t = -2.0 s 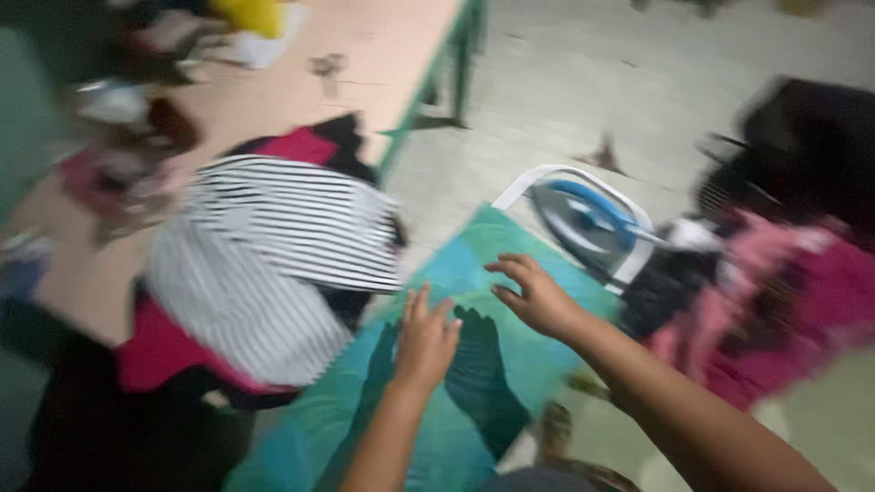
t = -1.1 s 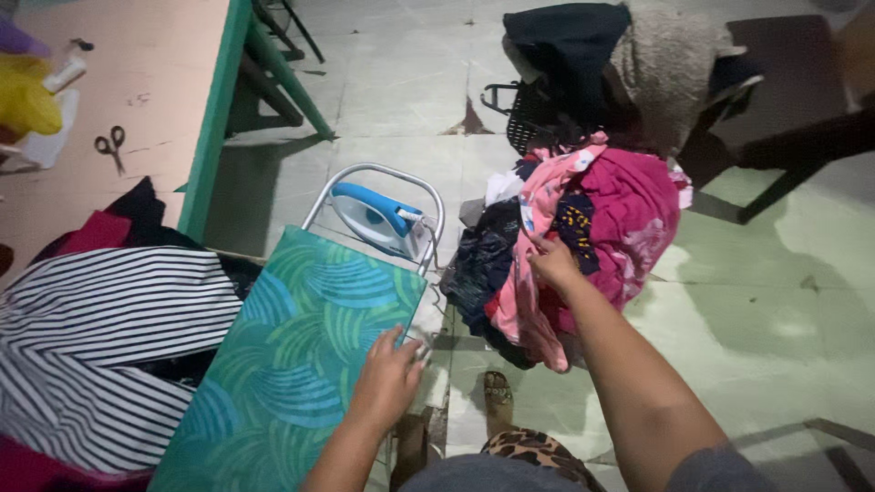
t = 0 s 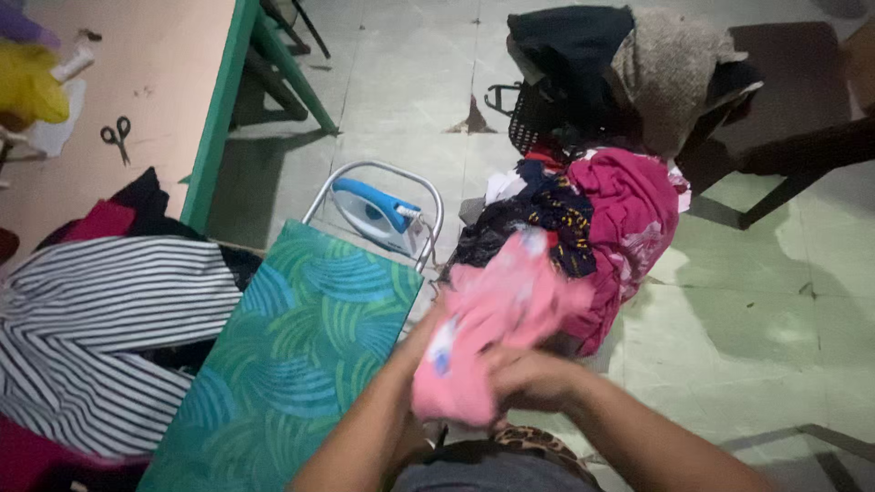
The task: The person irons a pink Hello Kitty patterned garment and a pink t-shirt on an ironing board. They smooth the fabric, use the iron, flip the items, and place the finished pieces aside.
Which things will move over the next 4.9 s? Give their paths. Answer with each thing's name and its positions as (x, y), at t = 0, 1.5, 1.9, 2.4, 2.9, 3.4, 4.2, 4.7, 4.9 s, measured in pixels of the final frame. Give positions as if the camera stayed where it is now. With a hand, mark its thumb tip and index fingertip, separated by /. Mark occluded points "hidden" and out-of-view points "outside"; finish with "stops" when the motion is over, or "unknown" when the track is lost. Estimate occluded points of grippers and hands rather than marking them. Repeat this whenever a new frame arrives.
pink Hello Kitty pants: (489, 317) outside outside outside outside hidden outside outside outside
left hand: (452, 306)/(469, 302) outside outside outside outside outside outside outside/(413, 491) outside/(405, 487)
right hand: (485, 395)/(468, 396) (391, 477)/(389, 428) outside/(347, 483) (381, 486)/(370, 459) (465, 468)/(443, 440) (597, 436)/(583, 411) (538, 389)/(527, 368) outside outside/(393, 475)

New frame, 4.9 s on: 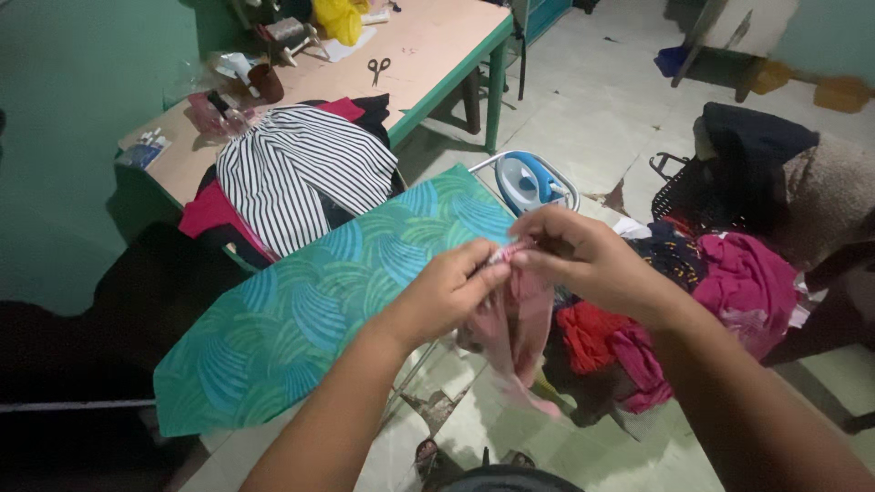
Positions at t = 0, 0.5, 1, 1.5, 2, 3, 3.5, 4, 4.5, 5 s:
pink Hello Kitty pants: (517, 317) (455, 287) (460, 270) (424, 268) (404, 247) (246, 256) (211, 298) (210, 351) (281, 330) (321, 303)
left hand: (499, 273)/(500, 266) (452, 211)/(463, 182) (441, 224)/(448, 193) (368, 189)/(375, 158) (352, 167)/(355, 156) (157, 154)/(161, 148) (85, 224)/(93, 214) outside/(1, 301) (43, 377)/(37, 366) (146, 353)/(148, 351)
right hand: (519, 264)/(509, 236) (492, 326)/(484, 306) (468, 321)/(467, 309) (520, 305)/(516, 290) (525, 308)/(522, 292) (496, 327)/(495, 318) (422, 351)/(413, 311) (493, 313)/(492, 310) (522, 237)/(520, 234) (460, 200)/(461, 197)

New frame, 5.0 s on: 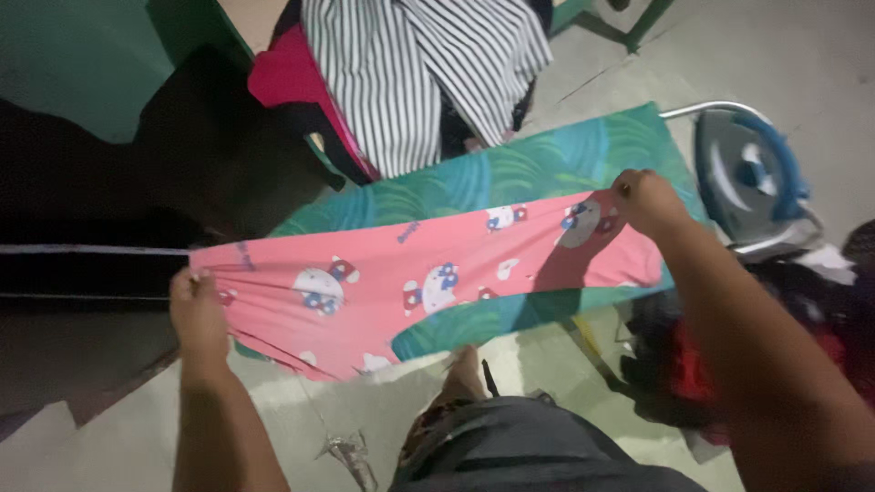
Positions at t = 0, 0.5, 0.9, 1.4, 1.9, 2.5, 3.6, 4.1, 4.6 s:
left hand: (209, 274)/(210, 268) (241, 294)/(242, 304) (236, 274)/(236, 282) (242, 273)/(245, 281) (398, 335)/(382, 326) (369, 335)/(366, 328) stops
right hand: (615, 192)/(618, 185) (645, 237)/(655, 246) (616, 242)/(625, 245) (614, 257)/(620, 256) (620, 248)/(630, 254) (652, 200)/(652, 199) (624, 233)/(625, 210) (627, 238)/(634, 225) (641, 233)/(643, 217)

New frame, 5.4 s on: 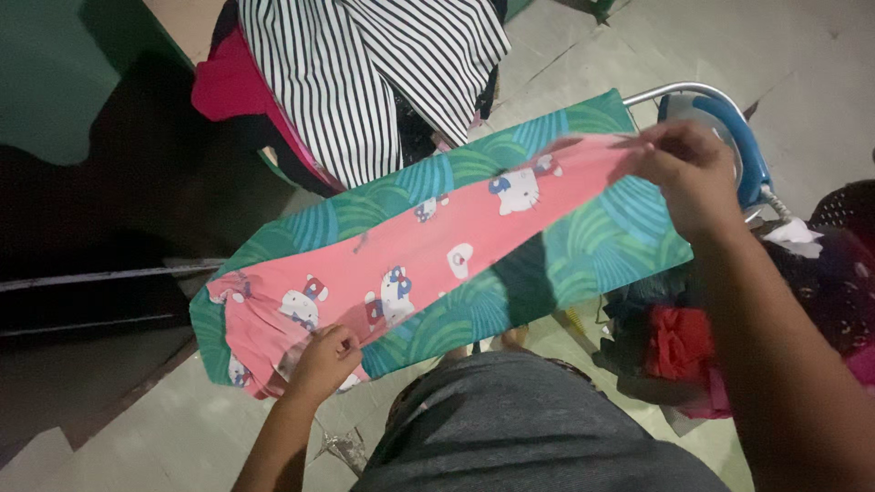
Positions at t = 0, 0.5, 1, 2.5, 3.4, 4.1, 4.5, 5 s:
pink Hello Kitty pants: (399, 262) (405, 278) (417, 273) (399, 268) (398, 251) (403, 248) (401, 248) (409, 258)
blue and white iron: (725, 144) (725, 144) (725, 144) (725, 144) (725, 144) (702, 126) (641, 156) (499, 253)
left hand: (356, 352)/(353, 347) (361, 359)/(358, 352) (264, 283)/(228, 285) (190, 279)/(195, 282) (442, 292)/(432, 239) (311, 307)/(301, 302) (268, 321)/(234, 329) (241, 336)/(229, 337)
right hand: (642, 156)/(640, 141) (622, 255)/(627, 245) (615, 201)/(621, 172) (612, 157)/(630, 158) (615, 244)/(626, 241) (699, 133)/(738, 113) (660, 164)/(682, 139) (544, 258)/(530, 229)

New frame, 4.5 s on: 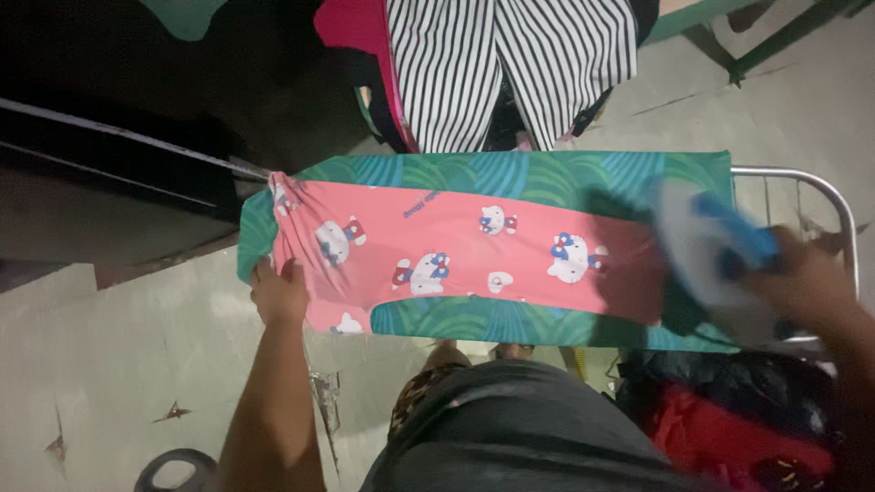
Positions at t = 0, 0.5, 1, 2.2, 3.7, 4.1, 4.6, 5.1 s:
pink Hello Kitty pants: (440, 246) (444, 258) (439, 253) (420, 264) (413, 262) (426, 253) (434, 258) (430, 263)
blue and white iron: (718, 257) (541, 294) (453, 290) (478, 275) (445, 268) (345, 240) (361, 234) (584, 291)
left hand: (297, 265)/(264, 260) (267, 268)/(256, 264) (284, 265)/(262, 261) (256, 229)/(259, 238) (243, 221)/(248, 223) (248, 215)/(255, 228) (257, 221)/(261, 227) (262, 220)/(262, 229)
right hand: (732, 272)/(766, 255) (577, 316)/(574, 282) (489, 303)/(483, 273) (495, 294)/(513, 269) (458, 285)/(482, 261) (373, 257)/(378, 232) (378, 254)/(400, 224) (591, 299)/(629, 298)

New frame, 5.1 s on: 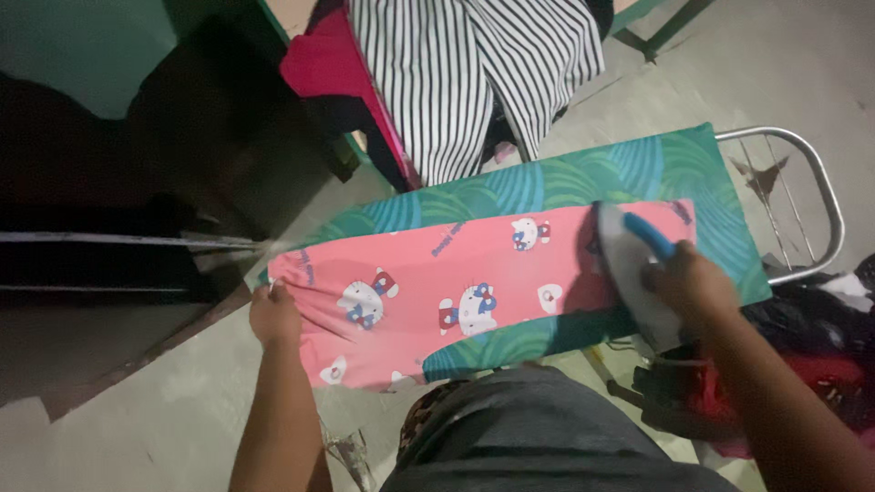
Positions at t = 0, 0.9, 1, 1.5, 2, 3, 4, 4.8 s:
pink Hello Kitty pants: (458, 280) (458, 278) (454, 278) (459, 278) (458, 279) (460, 270) (488, 244) (460, 275)
blue and white iron: (643, 267) (519, 260) (515, 257) (663, 246) (731, 229) (773, 217) stops
left hand: (278, 281)/(278, 291) (279, 285)/(279, 293) (278, 285)/(278, 293) (281, 285)/(280, 294) (293, 293)/(275, 296) (332, 287)/(320, 275) (475, 120)/(450, 82) (291, 269)/(277, 281)
right hand: (644, 272)/(676, 262) (535, 269)/(542, 232) (530, 268)/(537, 237) (666, 248)/(697, 233) (735, 230)/(758, 225) (625, 228)/(614, 230) (535, 318)/(519, 294) (583, 252)/(580, 239)

